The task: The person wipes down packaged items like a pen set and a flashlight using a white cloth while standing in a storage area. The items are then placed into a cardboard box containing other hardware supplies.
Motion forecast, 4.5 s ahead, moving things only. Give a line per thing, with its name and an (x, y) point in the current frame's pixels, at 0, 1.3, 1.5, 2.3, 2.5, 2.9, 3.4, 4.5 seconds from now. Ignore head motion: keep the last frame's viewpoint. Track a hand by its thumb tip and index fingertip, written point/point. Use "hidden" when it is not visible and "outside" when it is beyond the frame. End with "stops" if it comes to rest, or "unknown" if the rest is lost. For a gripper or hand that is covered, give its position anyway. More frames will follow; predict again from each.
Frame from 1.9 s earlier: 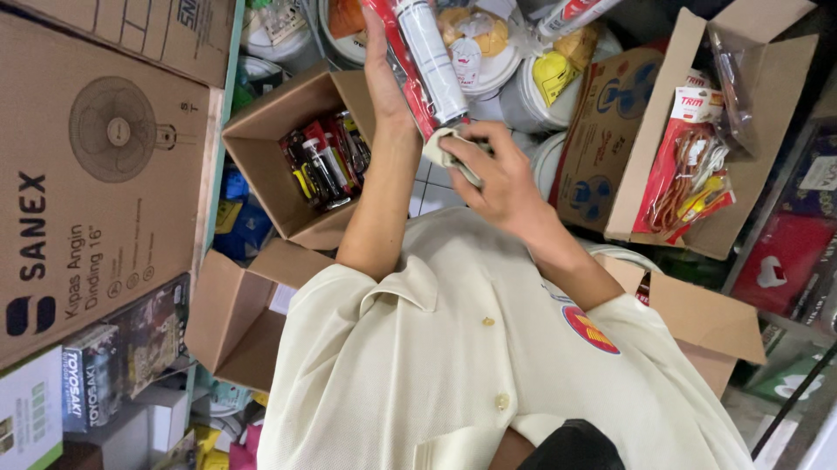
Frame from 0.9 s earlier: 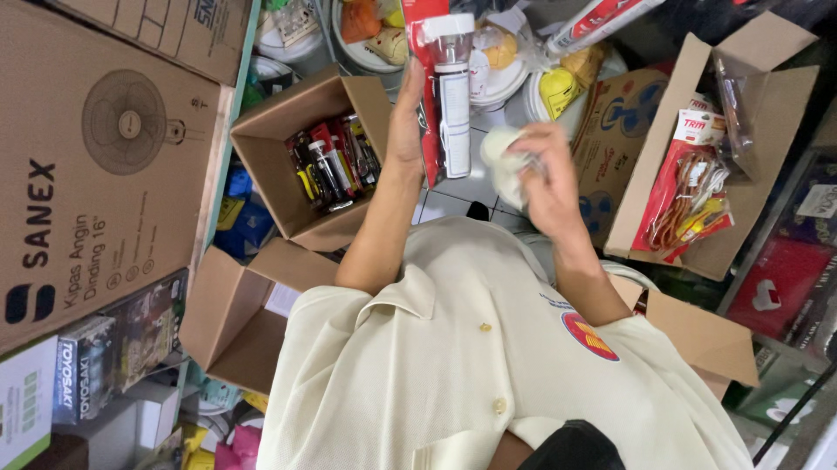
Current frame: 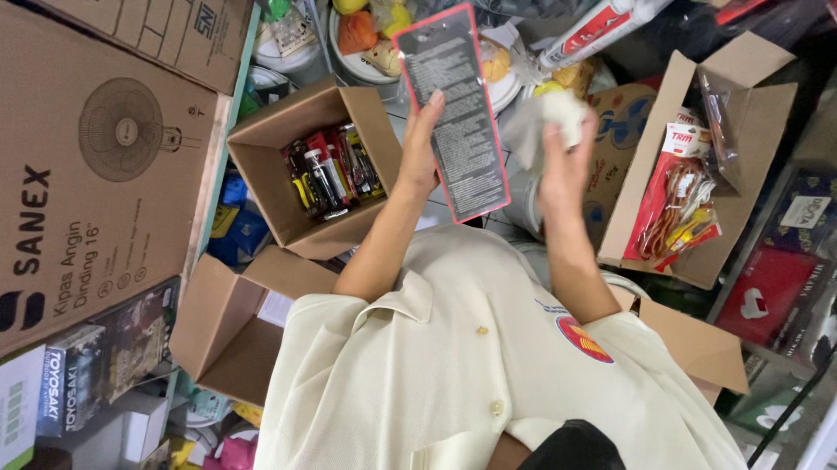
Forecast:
white cloth: (549, 123) (504, 177) (490, 163) (527, 141) (482, 163) (508, 104) (564, 163) (563, 201)
white flashlight in red blister pack: (452, 115) (454, 106) (449, 96) (438, 103) (456, 96) (493, 131) (492, 128) (534, 115)
left hand: (436, 95)/(448, 72) (401, 56)/(453, 50) (388, 50)/(436, 40) (373, 62)/(412, 41) (413, 72)/(443, 51) (471, 101)/(472, 68) (467, 95)/(503, 101) (511, 119)/(541, 125)
right hand: (552, 124)/(572, 99) (515, 192)/(505, 162) (506, 188)/(492, 155) (529, 160)/(516, 131) (489, 178)/(479, 151) (512, 112)/(510, 81) (606, 120)/(560, 149) (572, 170)/(571, 164)

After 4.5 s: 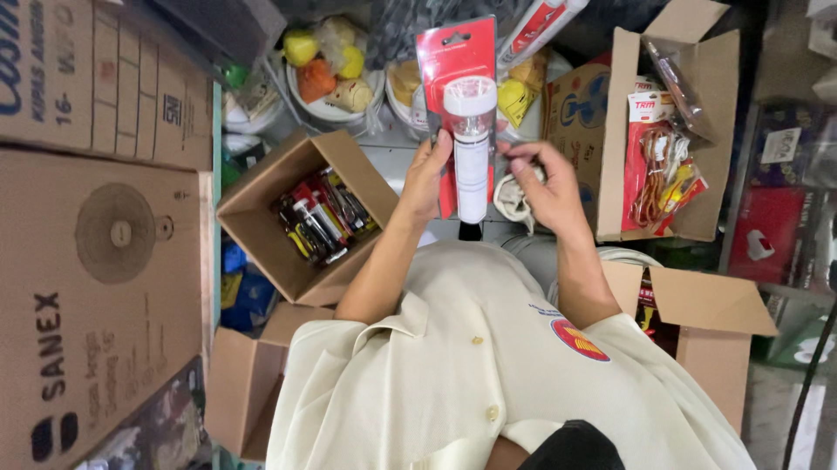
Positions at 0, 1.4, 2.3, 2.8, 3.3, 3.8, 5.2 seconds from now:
white cloth: (517, 196) (659, 189) outside outside outside outside (636, 48)
white flashlight in red blister pack: (464, 124) (763, 106) hidden hidden hidden hidden hidden
left hand: (443, 133)/(475, 131) (750, 75)/outside outside unknown
right hand: (516, 166)/(516, 159) (657, 159)/(647, 141) outside outside unknown

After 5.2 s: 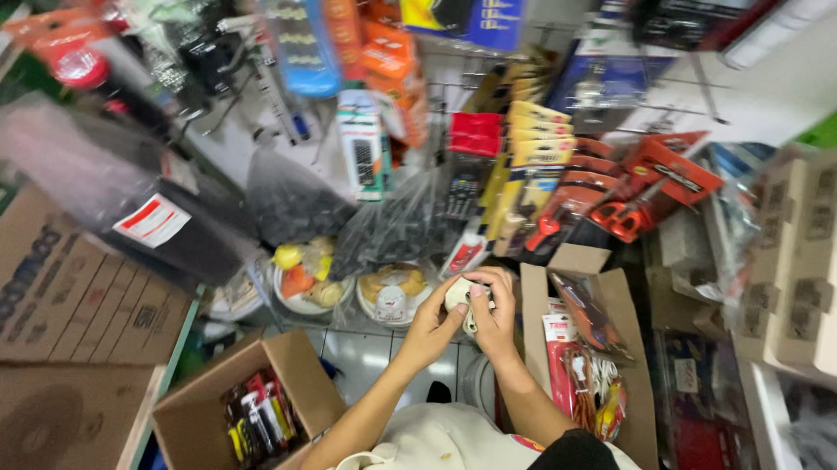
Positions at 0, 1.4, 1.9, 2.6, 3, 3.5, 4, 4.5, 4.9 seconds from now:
white cloth: (464, 300) (268, 393) (276, 385) (271, 380) (258, 287) (218, 339) (275, 314) (321, 343) (359, 387)
dark flashlight in red blister pack: (258, 418) (258, 418) (270, 399) (263, 391) (272, 375) (298, 387) (324, 373) (335, 367) (329, 346)
left hand: (465, 308)/(463, 276) (259, 407)/(239, 407) (280, 395)/(245, 399) (258, 389)/(230, 384) (236, 376)/(219, 348) (242, 394)/(267, 363) (274, 356)/(303, 345) (292, 345)/(320, 341) (277, 312)/(301, 314)
right hand: (474, 287)/(470, 278) (271, 405)/(256, 388) (280, 400)/(264, 384) (272, 390)/(270, 366) (262, 295)/(262, 281) (243, 360)/(218, 359) (281, 339)/(276, 322) (314, 350)/(308, 328) (356, 391)/(348, 376)

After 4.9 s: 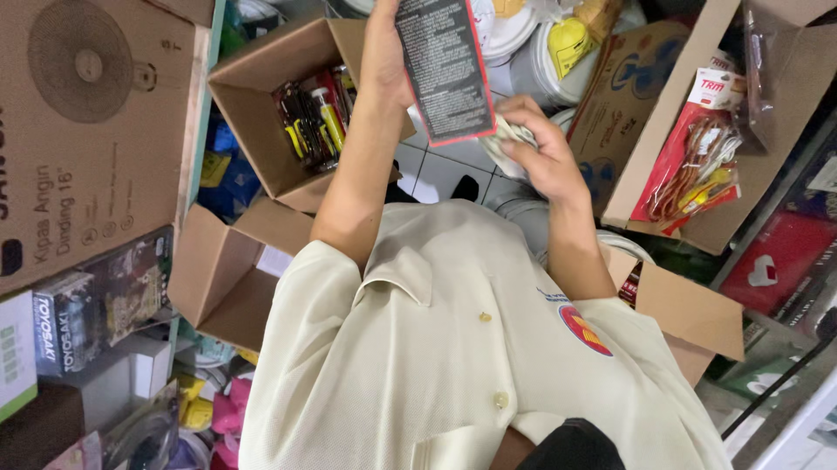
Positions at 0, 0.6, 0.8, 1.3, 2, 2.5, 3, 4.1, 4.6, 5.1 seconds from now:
white cloth: (509, 144) (493, 151) (490, 159) (490, 187) outside (563, 133) (577, 138) (540, 127) (524, 132) (526, 121)
dark flashlight in red blister pack: (442, 63) (498, 51) (497, 52) (501, 42) (508, 104) (481, 50) (511, 55) (470, 54) (453, 35) (456, 29)
left hand: outside outside outside outside (492, 28)/(545, 33) outside (472, 17)/outside (426, 6)/outside (392, 6)/outside (410, 12)/outside
right hand: (503, 148)/(496, 125) (518, 121)/(507, 113) (517, 125)/(507, 122) (542, 145)/(523, 113) (559, 58)/outside (579, 148)/(586, 110) (564, 131)/(576, 104) (542, 166)/(527, 135) (507, 131)/(524, 100) (517, 137)/(532, 101)

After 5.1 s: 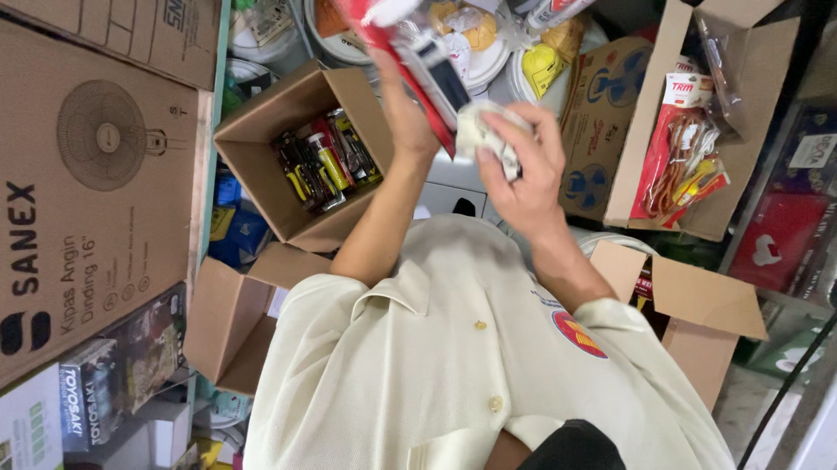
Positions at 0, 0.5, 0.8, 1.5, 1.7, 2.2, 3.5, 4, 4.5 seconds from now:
white cloth: (485, 134) (490, 158) (541, 64) (612, 48) (536, 84) (536, 76) (524, 166) (586, 195) (725, 196)
dark flashlight in red blister pack: (416, 63) (446, 71) (494, 122) (486, 133) (484, 140) (475, 106) (441, 44) (597, 129) outside
left hand: (371, 54)/(410, 26) (415, 81)/(437, 73) (477, 121)/(489, 87) (457, 115)/(484, 117) (469, 115)/(498, 119) (459, 86)/(485, 83) (392, 28)/outside (573, 89)/(601, 100) (657, 196)/(685, 140)
right hand: (481, 150)/(486, 116) (488, 178)/(478, 149) (542, 118)/(534, 94) (599, 51)/(600, 29) (520, 129)/(522, 99) (487, 154)/(482, 114) (527, 183)/(529, 159) (545, 217)/(568, 164) (685, 189)/(748, 145)

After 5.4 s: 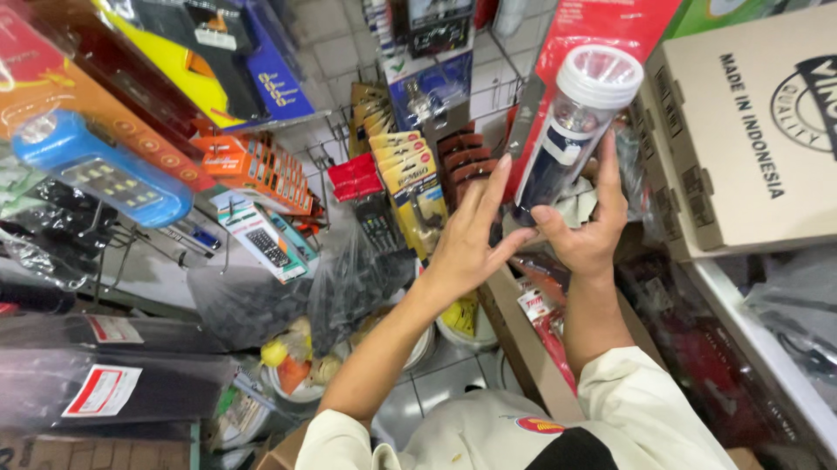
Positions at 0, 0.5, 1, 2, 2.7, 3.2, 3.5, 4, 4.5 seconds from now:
white cloth: (573, 206) (565, 101) (565, 56) (555, 9) (556, 42) (442, 265) (401, 333) (359, 441) outside
dark flashlight in red blister pack: (573, 111) outside outside outside outside outside outside hidden hidden
left hand: (529, 236)/(499, 158) (532, 140)/(496, 42) (545, 88)/outside (537, 61)/outside (514, 115)/(492, 50) (437, 263)/(432, 244) (395, 331)/(394, 318) (354, 441)/(350, 427) outside
right hand: (535, 210)/(608, 135) (525, 99)/(603, 0) (542, 32)/outside outside (562, 12)/outside (434, 253)/(425, 234) (395, 334)/(382, 312) (365, 460)/(348, 413) outside

